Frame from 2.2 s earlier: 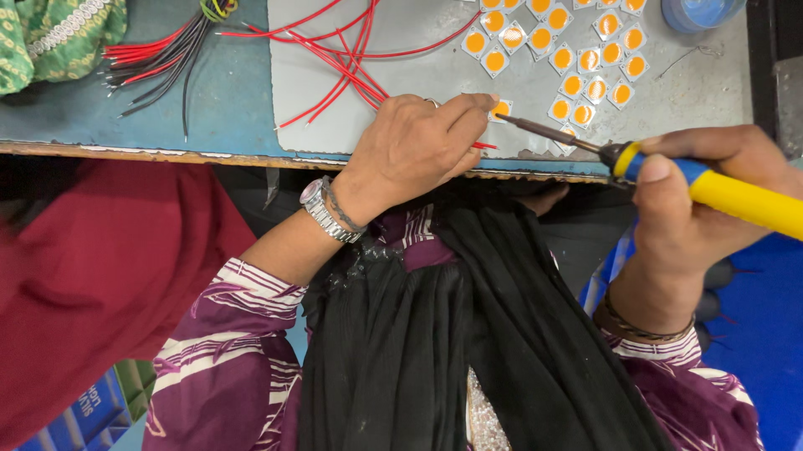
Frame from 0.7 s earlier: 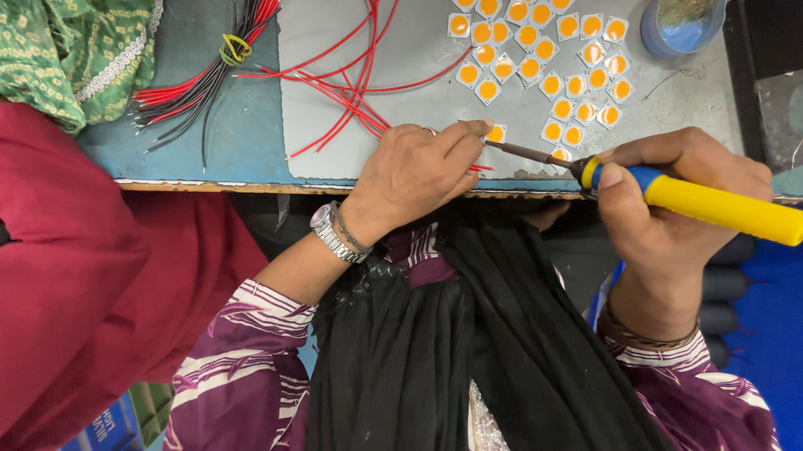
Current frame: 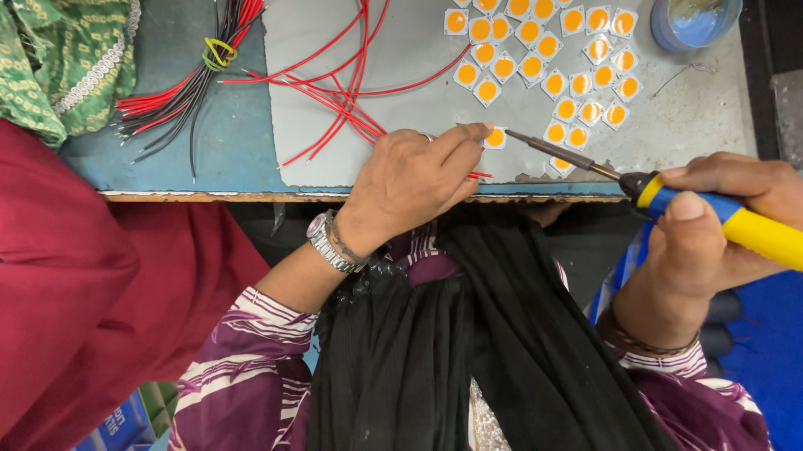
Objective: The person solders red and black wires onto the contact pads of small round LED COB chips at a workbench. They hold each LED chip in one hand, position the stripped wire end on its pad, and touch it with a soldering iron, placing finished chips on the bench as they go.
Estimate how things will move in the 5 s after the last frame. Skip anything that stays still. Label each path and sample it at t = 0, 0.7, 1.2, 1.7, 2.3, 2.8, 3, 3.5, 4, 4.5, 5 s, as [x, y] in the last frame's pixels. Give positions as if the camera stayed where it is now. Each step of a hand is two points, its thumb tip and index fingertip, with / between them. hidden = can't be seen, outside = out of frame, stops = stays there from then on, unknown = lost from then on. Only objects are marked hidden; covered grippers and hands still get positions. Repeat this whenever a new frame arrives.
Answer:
yellow and blue soldering iron: [678, 203] outside [792, 144] [655, 190] [627, 188] [659, 180] [657, 174] [630, 171] [621, 177] [655, 172] [647, 169]
short red wire: [478, 174] [462, 171] [462, 170] [470, 166] [474, 163] [474, 159] [476, 155] [477, 151] [478, 152] [483, 154] [486, 153]
left hand: [467, 178]/[464, 154] [462, 170]/[448, 161] [462, 168]/[447, 160] [466, 164]/[458, 150] [467, 161]/[465, 142] [464, 157]/[469, 137] [465, 155]/[474, 132] [472, 154]/[475, 131] [472, 158]/[476, 131] [474, 156]/[475, 135] [479, 157]/[479, 129]
right hand: [687, 197]/[699, 180] outside outside/[790, 156] [670, 188]/[675, 178] [624, 183]/[637, 177] [661, 171]/[670, 169] [658, 167]/[665, 158] [627, 167]/[633, 156] [621, 184]/[628, 168] [658, 169]/[663, 157] [651, 169]/[657, 158]

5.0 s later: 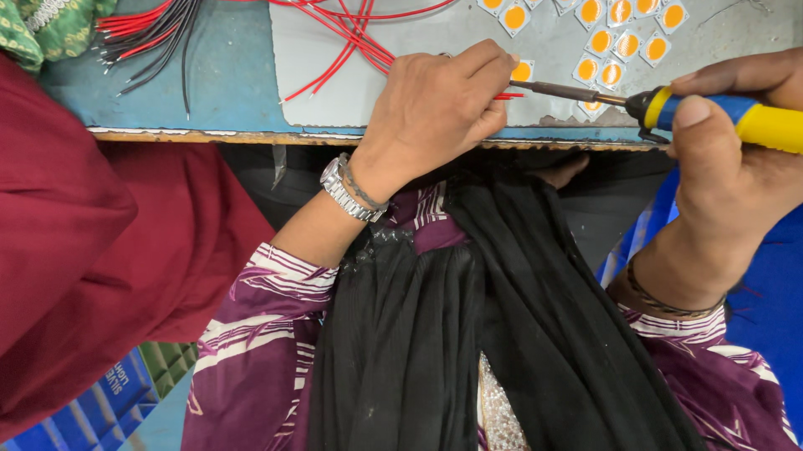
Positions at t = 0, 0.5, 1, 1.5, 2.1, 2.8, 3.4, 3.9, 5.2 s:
yellow and blue soldering iron: [686, 113] [696, 112] [678, 118] [697, 113] [676, 32] outside outside [569, 20] [681, 129]
white and orange LED chip: hidden hidden hidden hidden hidden [522, 44] [520, 53] [497, 70] [499, 73]
short red wire: [507, 95] [505, 96] [506, 97] [505, 95] outside hidden hidden hidden hidden
short red wire: hidden hidden hidden hidden hidden outside [471, 46] [455, 98] [475, 113]
left hand: [499, 101]/[502, 67] [495, 99]/[501, 68] [497, 100]/[498, 72] [496, 96]/[498, 70] [423, 9]/outside [466, 25]/outside [477, 61]/[470, 39] [465, 96]/[457, 86] [469, 107]/[478, 72]
right hand: [693, 111]/[698, 102] [707, 109]/[704, 105] [684, 115]/[687, 107] [707, 110]/[707, 107] [641, 63]/[667, 19] [533, 51]/outside [545, 65]/[579, 6] [505, 82]/[547, 27] [696, 127]/[702, 98]

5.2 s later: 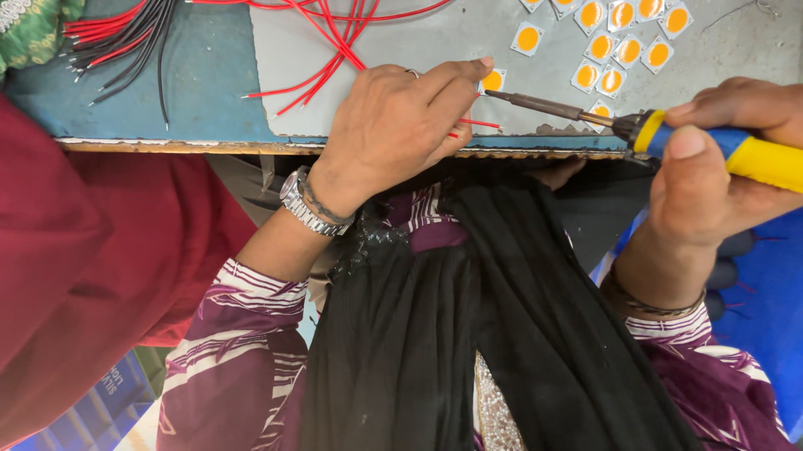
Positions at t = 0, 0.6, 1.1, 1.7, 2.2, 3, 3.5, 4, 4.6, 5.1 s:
yellow and blue soldering iron: [678, 140] [660, 141] [679, 142] [654, 145] [675, 142] [692, 136] [787, 70] [606, 10] [592, 10] [585, 9]
white and orange LED chip: [527, 39] [527, 39] [527, 39] [527, 39] [527, 39] [527, 39] [527, 39] [527, 39] [524, 72] [531, 60]
short red wire: [467, 121] [469, 120] [470, 118] [472, 116] [473, 115] [476, 116] [474, 115] [411, 39] hidden hidden
left hand: [461, 115]/[470, 79] [463, 116]/[473, 74] [464, 113]/[465, 82] [463, 111]/[476, 68] [463, 111]/[470, 78] [464, 109]/[467, 81] [464, 112]/[463, 85] [423, 37]/[415, 13] [446, 49]/[440, 34] [436, 43]/[442, 21]
right hand: [693, 140]/[700, 109] [658, 140]/[667, 120] [668, 142]/[673, 126] [667, 141]/[669, 129] [687, 138]/[684, 130] [716, 128]/[699, 128] [774, 126]/[748, 118] [577, 59]/[587, 22] [519, 92]/[560, 34] [526, 86]/[550, 34]

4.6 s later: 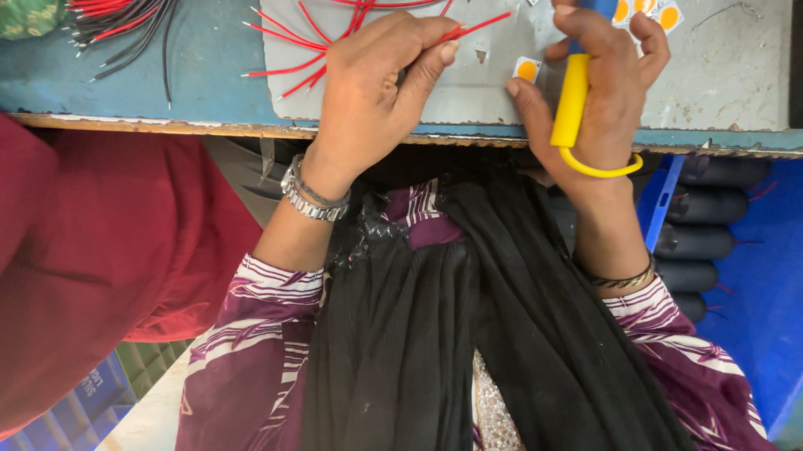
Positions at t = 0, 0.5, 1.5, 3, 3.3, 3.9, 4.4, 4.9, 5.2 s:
yellow and blue soldering iron: [592, 13] [586, 12] [550, 34] [737, 133] [664, 155] [647, 146] [635, 147] [653, 139] [648, 138]
white and orange LED chip: [527, 70] [533, 58] [496, 82] stops
short red wire: [458, 34] [452, 26] [451, 111] [463, 115] [465, 120] [468, 118] [471, 116] stops
left hand: [453, 44]/[447, 28] [444, 38]/[450, 16] [460, 103]/[455, 96] [465, 113]/[469, 82] [463, 118]/[468, 86] [462, 116]/[465, 88] stops
right hand: [520, 90]/[562, 34] [527, 85]/[553, 34] [506, 93]/[524, 55] [775, 146]/[753, 113] [691, 147]/[698, 132] [670, 126]/[671, 130] [652, 143]/[660, 137] [682, 119]/[679, 126] [670, 120]/[672, 122]

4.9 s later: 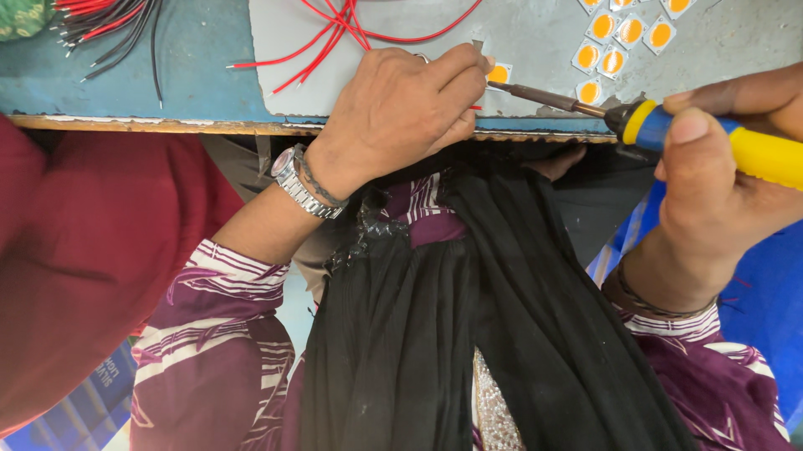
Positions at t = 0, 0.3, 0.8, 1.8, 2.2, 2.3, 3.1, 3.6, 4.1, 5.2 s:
yellow and blue soldering iron: [665, 130] [660, 129] [685, 119] [670, 120] [704, 114] [697, 115] outside outside [567, 21] outside
white and orange LED chip: hidden hidden hidden hidden hidden hidden outside [519, 62] [508, 83] [506, 100]
short red wire: [474, 108] [476, 108] [476, 107] [478, 108] [479, 109] [479, 108] outside hidden hidden hidden
short red wire: hidden hidden hidden hidden hidden hidden hidden [468, 66] [478, 103] [484, 114]
left hand: [467, 106]/[464, 83] [467, 105]/[464, 83] [465, 108]/[464, 83] [471, 112]/[468, 85] [471, 110]/[467, 84] [471, 112]/[467, 84] outside [461, 75]/[460, 60] [470, 108]/[461, 97] [472, 116]/[491, 89]
right hand: [697, 109]/[694, 117] [683, 110]/[686, 112] [723, 101]/[706, 109] [705, 106]/[698, 114] [748, 103]/[720, 113] [740, 106]/[715, 116] [579, 17]/outside [529, 65]/[563, 10] [512, 96]/[536, 48] outside

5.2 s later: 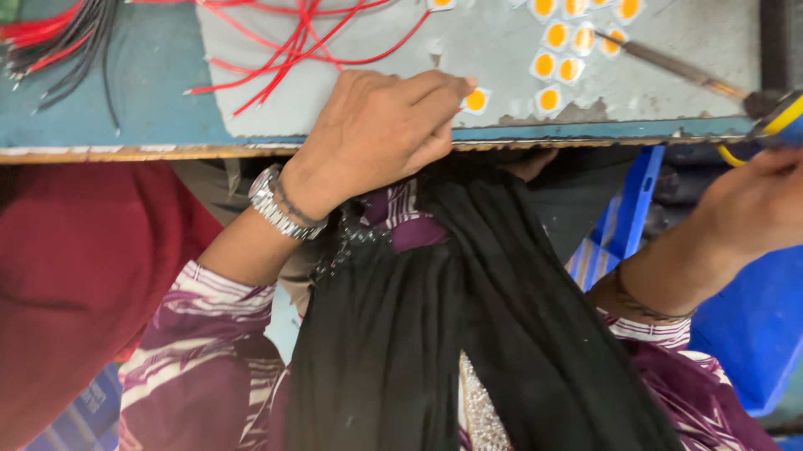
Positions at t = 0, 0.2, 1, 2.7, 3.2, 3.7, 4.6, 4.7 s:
yellow and blue soldering iron: [790, 123] outside outside outside outside outside outside outside
right hand: [802, 138]/[783, 150] outside outside outside outside outside outside outside

